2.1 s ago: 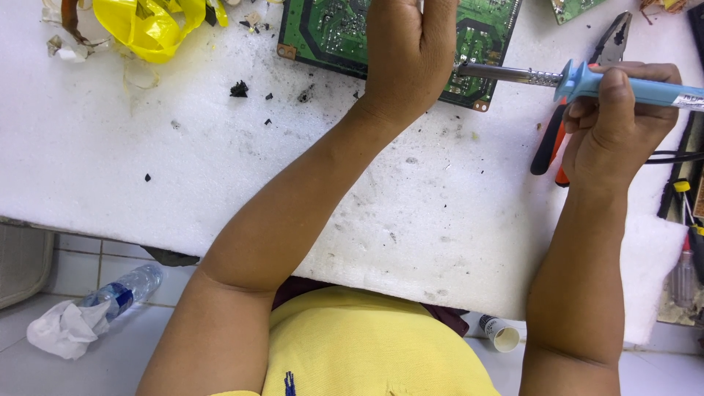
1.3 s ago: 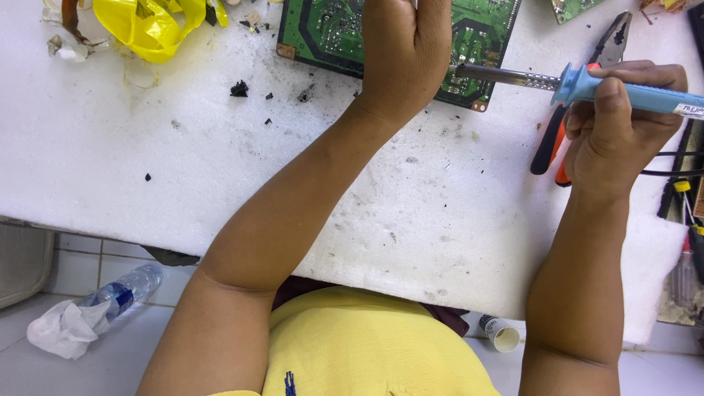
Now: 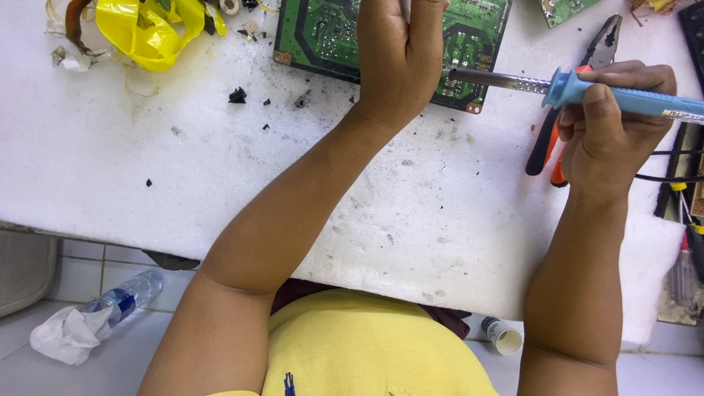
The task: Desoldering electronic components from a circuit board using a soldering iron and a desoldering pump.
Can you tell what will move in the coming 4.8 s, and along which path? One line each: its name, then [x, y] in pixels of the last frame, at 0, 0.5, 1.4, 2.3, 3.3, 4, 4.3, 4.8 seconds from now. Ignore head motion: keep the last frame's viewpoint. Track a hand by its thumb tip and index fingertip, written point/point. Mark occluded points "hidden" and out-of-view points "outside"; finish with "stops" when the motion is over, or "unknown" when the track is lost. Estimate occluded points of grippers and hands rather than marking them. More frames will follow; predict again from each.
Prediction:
light blue soldering iron: [572, 89] [572, 91] [572, 90] [597, 76] [577, 82] [574, 82] [574, 83] [572, 90]
blue and silver desoldering pump: [405, 9] [406, 8] [410, 9] outside outside hidden hidden hidden
left hand: outside/[439, 8] outside outside outside outside outside/[396, 9] stops
right hand: [597, 81]/[610, 85] [596, 81]/[610, 87] [594, 83]/[611, 85] [638, 66]/[629, 79] [615, 68]/[608, 81] [609, 67]/[606, 83] [610, 68]/[607, 83] [605, 78]/[607, 88]

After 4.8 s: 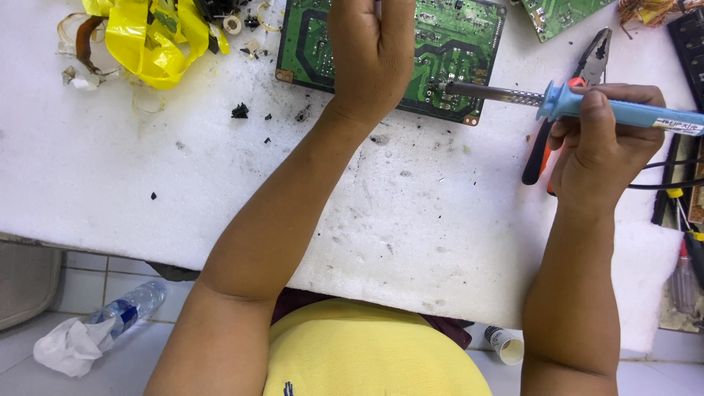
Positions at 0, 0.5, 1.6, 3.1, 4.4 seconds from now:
light blue soldering iron: [563, 102] [558, 108] [556, 111] [548, 117] [542, 127]
blue and silver desoldering pump: hidden [375, 7] [403, 60] [392, 29] [392, 21]
left hand: outside/[391, 28] outside/[390, 31] outside/[390, 18] outside outside
right hand: [594, 91]/[597, 100] [585, 98]/[596, 104] [581, 104]/[595, 110] [574, 110]/[587, 115] [573, 123]/[580, 129]

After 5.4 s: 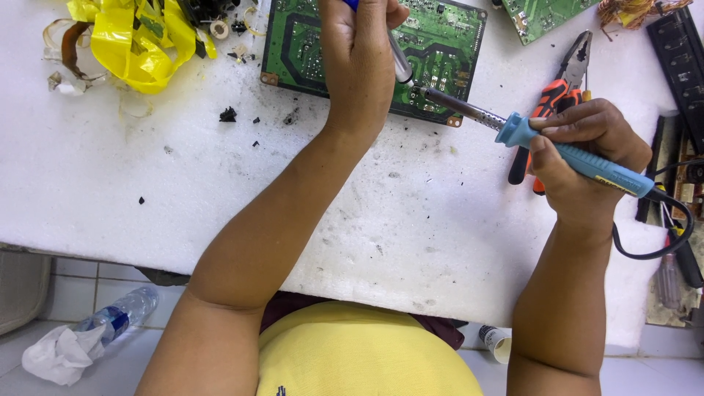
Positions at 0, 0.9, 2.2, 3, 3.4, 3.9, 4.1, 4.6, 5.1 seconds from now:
light blue soldering iron: [520, 132] [621, 92] [566, 100] [561, 99] [551, 97] [543, 102] [544, 101] [542, 105] [535, 112]
blue and silver desoldering pump: [378, 27] [490, 69] [340, 78] [337, 58] outside [366, 46] [368, 61] [368, 62] [357, 32]
left hand: outside [495, 72]/[505, 31] outside outside outside outside/[380, 9] outside/[381, 13] outside outside
right hand: [530, 135]/[553, 138] [655, 96]/[654, 105] [604, 87]/[600, 109] [601, 84]/[593, 103] [591, 83]/[587, 106] [580, 86]/[576, 104] [580, 86]/[578, 104] [573, 92]/[573, 107] [561, 99]/[573, 114]

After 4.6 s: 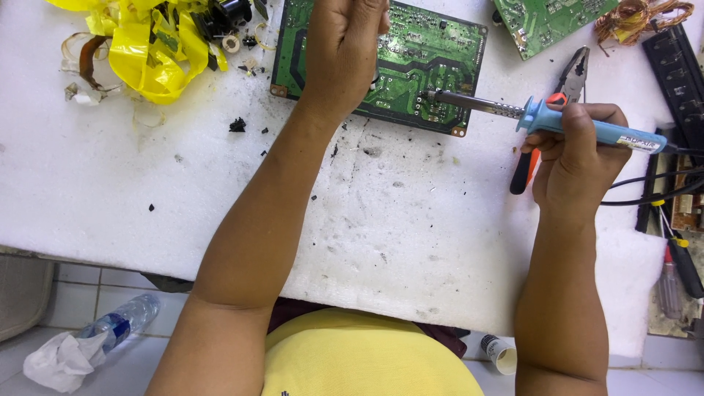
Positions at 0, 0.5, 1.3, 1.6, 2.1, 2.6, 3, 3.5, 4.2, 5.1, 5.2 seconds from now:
light blue soldering iron: [542, 117] [535, 123] [532, 126] [531, 127] [527, 131] [528, 129] [529, 130] [551, 118] [554, 118] [543, 118] [542, 119]
blue and silver desoldering pump: [375, 75] [364, 47] [384, 33] [385, 35] [386, 33] [389, 32] [390, 35] [411, 34] [304, 30] [339, 22] [341, 55]
left hand: outside/[387, 16] outside [385, 4]/outside [390, 5]/outside [393, 6]/outside [399, 10]/outside [403, 12]/outside [432, 32]/[437, 31] outside/[290, 3] outside outside
right hand: [571, 105]/[572, 119] [560, 111]/[572, 126] [556, 116]/[569, 130] [555, 118]/[567, 131] [549, 123]/[563, 137] [553, 122]/[565, 137] [556, 120]/[566, 133] [581, 108]/[579, 121] [588, 107]/[587, 130] [579, 105]/[579, 126] [577, 106]/[577, 128]

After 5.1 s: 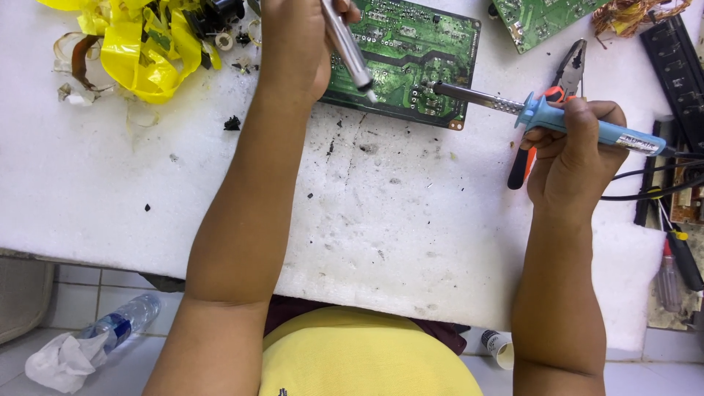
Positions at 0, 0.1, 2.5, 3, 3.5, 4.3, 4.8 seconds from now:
light blue soldering iron: [540, 113] [539, 115] [667, 101] [683, 104] [681, 104] [600, 110] [578, 117]
blue and silver desoldering pump: [333, 20] [336, 53] hidden hidden outside [364, 100] [339, 93]
green circuit board with dark border: [374, 58] [374, 58] hidden hidden [383, 76] [382, 76] [390, 61]
right hand: [576, 100]/[576, 121] [574, 101]/[574, 123] outside/[701, 112] outside outside/[703, 116] [650, 98]/[643, 113] [621, 99]/[612, 119]

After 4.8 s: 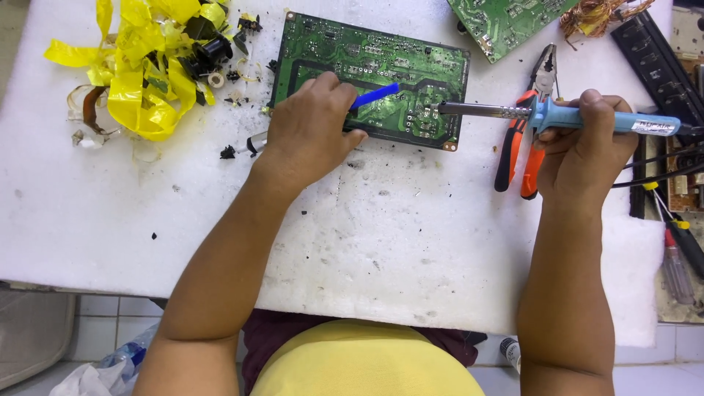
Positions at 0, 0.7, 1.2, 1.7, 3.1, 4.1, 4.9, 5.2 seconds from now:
light blue soldering iron: [552, 116] [565, 115] [556, 100] [539, 134] [529, 144] [537, 139] stops
blue and silver desoldering pump: [324, 114] [338, 111] [310, 56] [350, 77] [328, 59] stops
left hand: [365, 136]/[349, 103] [375, 129]/[361, 110] [330, 42]/[332, 23] [373, 75]/[380, 57] [352, 58]/[354, 37] stops
right hand: [589, 95]/[585, 115] [604, 97]/[600, 114] [597, 74]/[597, 101] [578, 119]/[573, 134] [554, 134]/[562, 141] [568, 122]/[570, 136] stops

